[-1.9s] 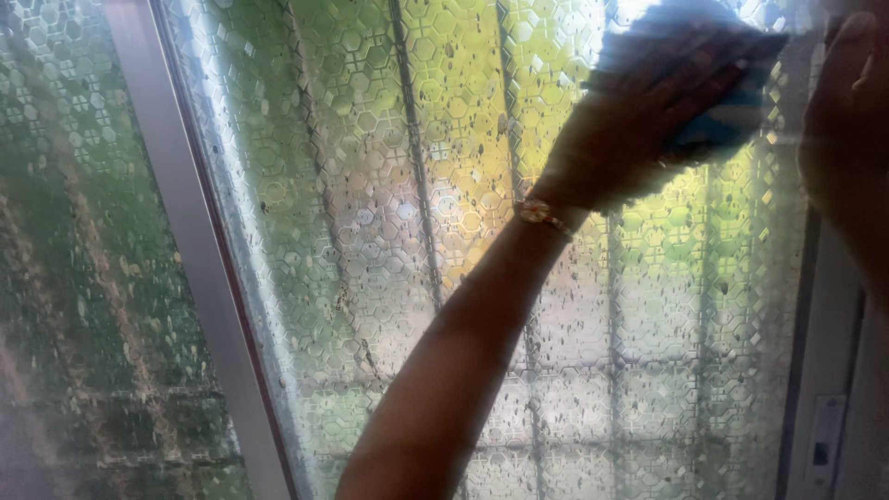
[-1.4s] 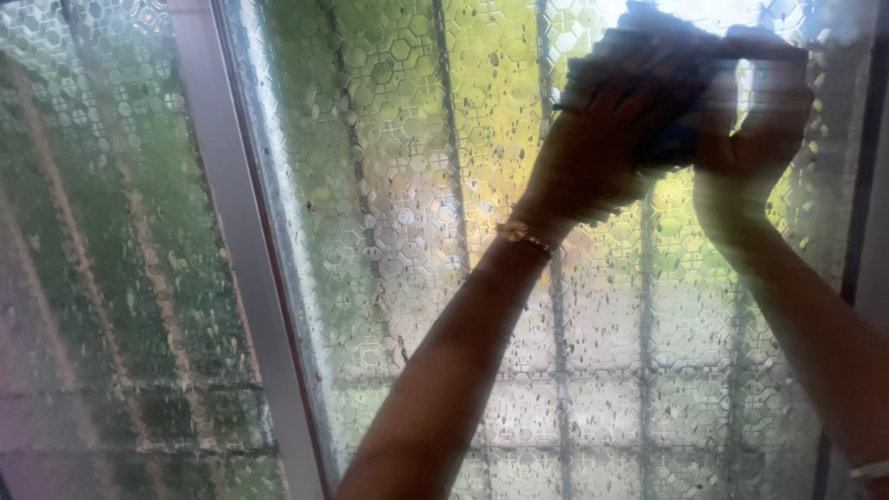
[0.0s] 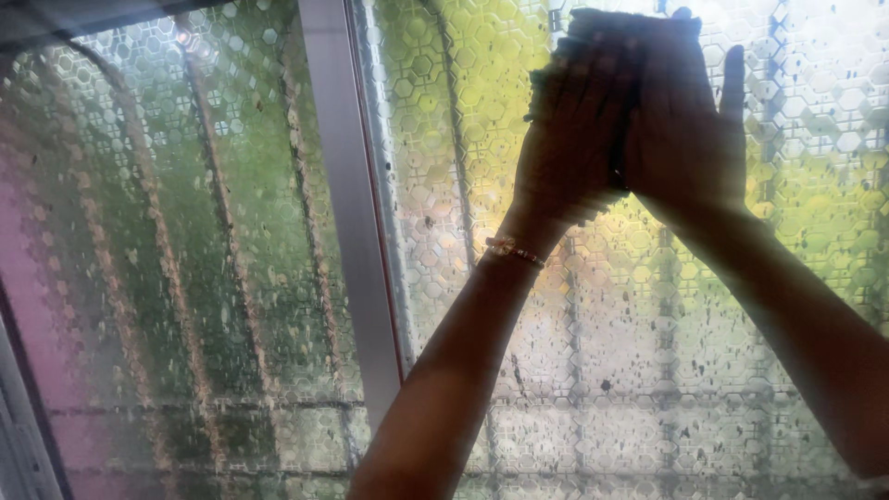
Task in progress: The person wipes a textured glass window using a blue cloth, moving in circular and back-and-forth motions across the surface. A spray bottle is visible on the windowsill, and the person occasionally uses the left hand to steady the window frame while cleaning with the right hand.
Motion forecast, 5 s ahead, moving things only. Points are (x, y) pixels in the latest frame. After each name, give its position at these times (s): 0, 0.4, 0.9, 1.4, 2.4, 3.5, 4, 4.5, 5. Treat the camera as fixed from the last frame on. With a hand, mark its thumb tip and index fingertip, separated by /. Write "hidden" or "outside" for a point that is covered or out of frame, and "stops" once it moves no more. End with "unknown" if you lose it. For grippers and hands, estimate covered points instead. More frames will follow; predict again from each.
blue cleaning cloth: (615, 94) (580, 113) (535, 154) (488, 172) (445, 167) (537, 181) (611, 155) (668, 170) (700, 179)
left hand: (639, 131)/(623, 53) (580, 166)/(568, 72) (532, 195)/(513, 107) (489, 217)/(459, 142) (454, 204)/(411, 144) (541, 212)/(511, 146) (617, 193)/(594, 125) (672, 204)/(653, 130) (713, 210)/(697, 133)
right hand: (636, 119)/(647, 44) (568, 157)/(591, 66) (527, 187)/(535, 108) (487, 212)/(480, 144) (452, 205)/(438, 141) (554, 207)/(540, 146) (620, 185)/(618, 121) (682, 197)/(679, 128) (712, 202)/(711, 132)

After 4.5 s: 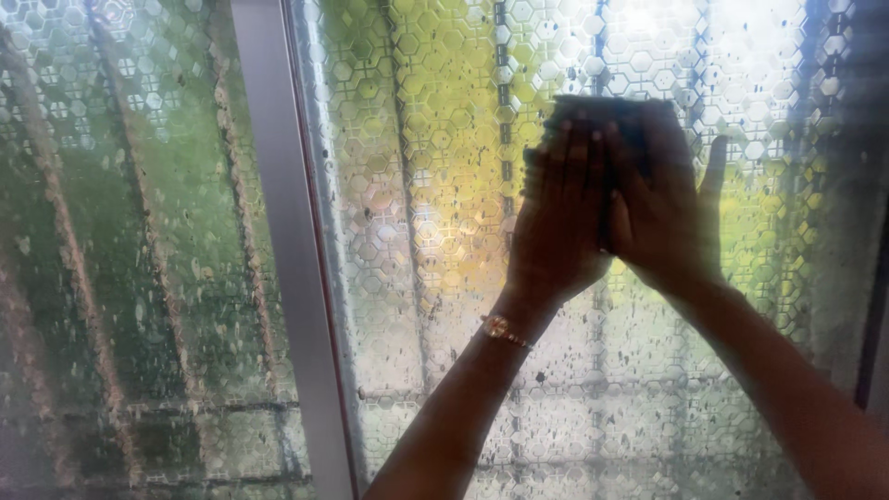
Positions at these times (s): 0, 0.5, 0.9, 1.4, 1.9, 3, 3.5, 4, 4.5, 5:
blue cleaning cloth: (604, 169) (633, 180) (701, 214) (787, 187) (830, 152) (793, 250) (752, 258) (686, 303) (620, 309) (558, 282)
left hand: (608, 202)/(591, 130) (644, 209)/(631, 135) (698, 253)/(697, 179) (781, 226)/(783, 153) (828, 195)/(833, 124) (768, 278)/(796, 211) (736, 302)/(755, 231) (681, 330)/(696, 264) (608, 341)/(618, 272) (553, 323)/(559, 255)
right hand: (617, 196)/(615, 129) (643, 202)/(643, 134) (705, 239)/(718, 174) (800, 215)/(812, 151) (847, 193)/(861, 121) (786, 272)/(810, 212) (743, 282)/(772, 225) (686, 320)/(706, 263) (622, 327)/(637, 268) (565, 313)/(586, 251)

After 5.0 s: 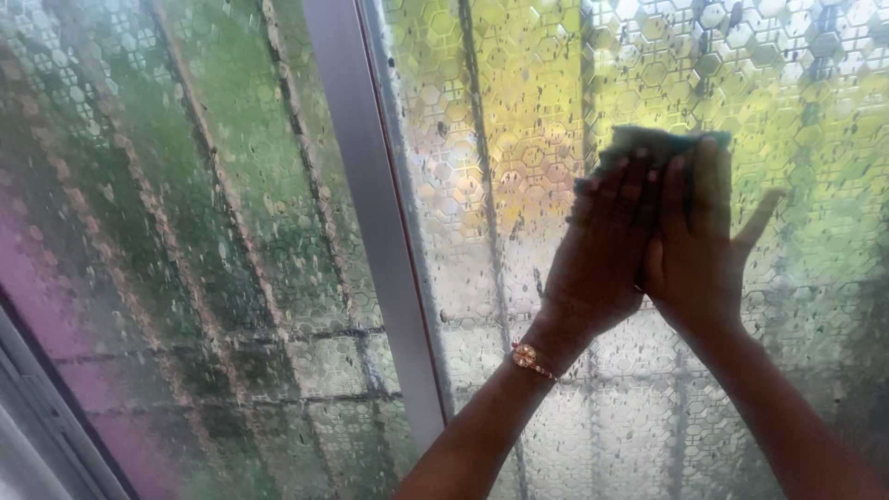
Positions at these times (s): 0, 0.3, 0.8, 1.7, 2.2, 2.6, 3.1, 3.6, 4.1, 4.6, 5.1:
blue cleaning cloth: (653, 194) (663, 177) (623, 212) (476, 237) (474, 259) (537, 275) (570, 274) (610, 277) (646, 277) (664, 288) (680, 281)
left hand: (646, 240)/(657, 163) (650, 225)/(659, 145) (605, 259)/(616, 182) (479, 275)/(458, 222) (478, 303)/(454, 254) (532, 318)/(519, 266) (571, 313)/(552, 261) (616, 314)/(596, 260) (660, 311)/(637, 257) (683, 320)/(651, 266) (714, 314)/(676, 264)
right hand: (658, 229)/(686, 158) (659, 205)/(691, 137) (620, 241)/(645, 177) (489, 265)/(485, 212) (487, 280)/(479, 240) (542, 294)/(536, 249) (580, 285)/(569, 242) (621, 288)/(611, 242) (660, 291)/(650, 244) (678, 305)/(668, 254) (700, 301)/(693, 251)

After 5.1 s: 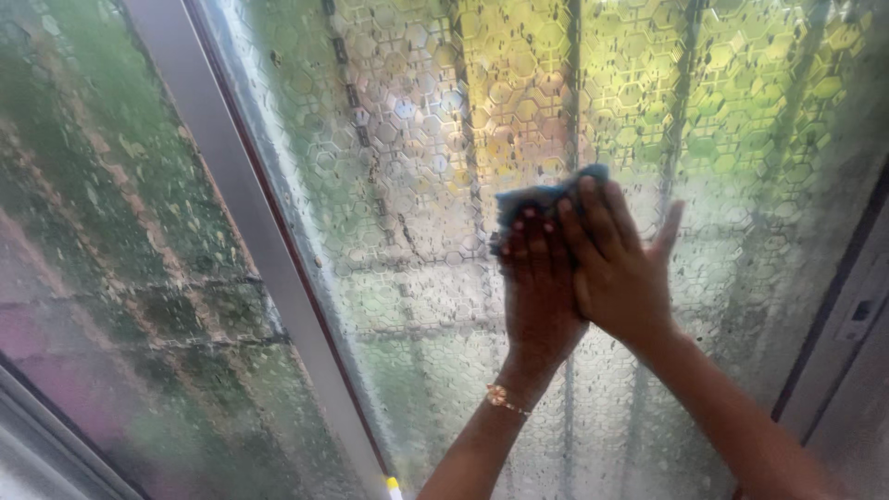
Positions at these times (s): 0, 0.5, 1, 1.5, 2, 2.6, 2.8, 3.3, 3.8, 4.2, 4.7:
blue cleaning cloth: (558, 228) (597, 218) (690, 161) (817, 147) (766, 317) (721, 334) (711, 241) (655, 330) (604, 285) (585, 274) (565, 283)
left hand: (589, 261)/(553, 210) (629, 260)/(594, 209) (695, 228)/(674, 171) (800, 220)/(799, 152) (753, 349)/(767, 300) (726, 364)/(719, 308) (693, 309)/(689, 252) (620, 374)/(628, 337) (519, 341)/(487, 313) (510, 365)/(473, 324) (479, 384)/(448, 330)
right hand: (578, 248)/(572, 196) (625, 250)/(617, 197) (701, 199)/(706, 142) (841, 178)/(850, 125) (775, 328)/(788, 292) (727, 338)/(735, 296) (712, 278)/(726, 231) (641, 355)/(662, 316) (555, 301)/(599, 259) (541, 289)/(580, 247) (519, 295)/(557, 254)

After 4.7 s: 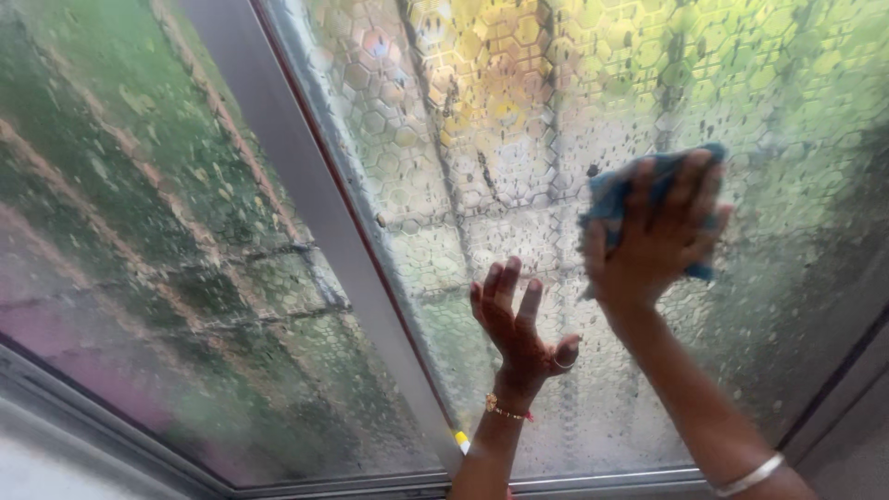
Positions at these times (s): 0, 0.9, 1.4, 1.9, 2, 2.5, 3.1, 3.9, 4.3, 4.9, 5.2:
blue cleaning cloth: (654, 215) (566, 296) (503, 325) (463, 248) (468, 287) (538, 274) (557, 292) (541, 320) (639, 281) (755, 256) (800, 293)
left hand: (571, 334)/(530, 280) (359, 301)/(338, 270) (337, 308)/(360, 271) (332, 324)/(375, 292) (333, 323)/(374, 290) (362, 312)/(372, 296) (379, 325)/(364, 295) (467, 326)/(422, 290) (571, 336)/(518, 289) (697, 323)/(645, 265) (734, 301)/(687, 242)
right hand: (597, 234)/(642, 183) (519, 299)/(543, 249) (464, 335)/(478, 291) (415, 274)/(422, 226) (424, 308)/(428, 266) (487, 294)/(509, 249) (512, 300)/(541, 264) (500, 346)/(505, 304) (587, 294)/(617, 251) (691, 270)/(731, 224) (725, 301)/(763, 254)

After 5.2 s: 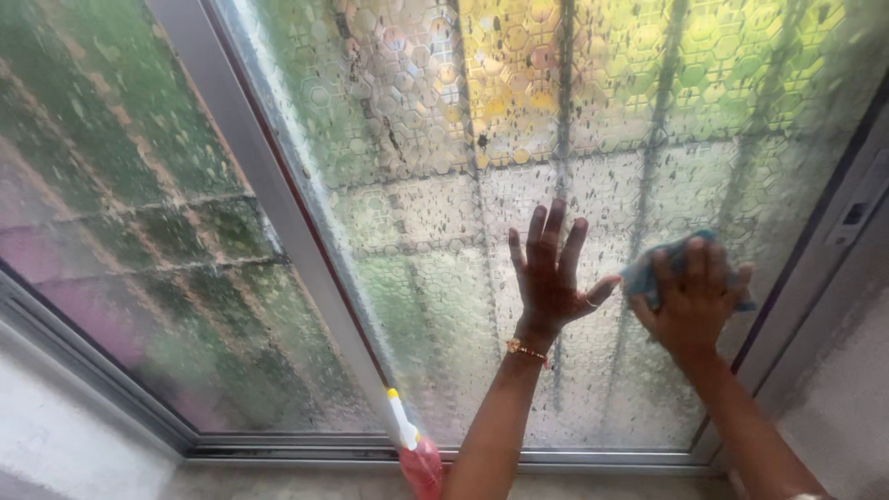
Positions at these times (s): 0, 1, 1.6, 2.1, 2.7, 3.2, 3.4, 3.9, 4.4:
blue cleaning cloth: (686, 275) (740, 278) (730, 256) (698, 271) (667, 287) (669, 254) (740, 248) (721, 268) (698, 267)
left hand: (618, 274)/(580, 217) (671, 294)/(656, 249) (676, 308)/(661, 258) (687, 335)/(660, 267) (677, 334)/(642, 260) (639, 284)/(608, 223) (641, 283)/(612, 224) (640, 287)/(607, 228) (631, 288)/(602, 229)
right hand: (627, 280)/(657, 237) (686, 283)/(736, 245) (670, 269)/(717, 228) (637, 291)/(663, 245) (608, 300)/(610, 271) (617, 264)/(648, 222) (683, 243)/(735, 200) (673, 273)/(712, 230) (654, 269)/(689, 225)

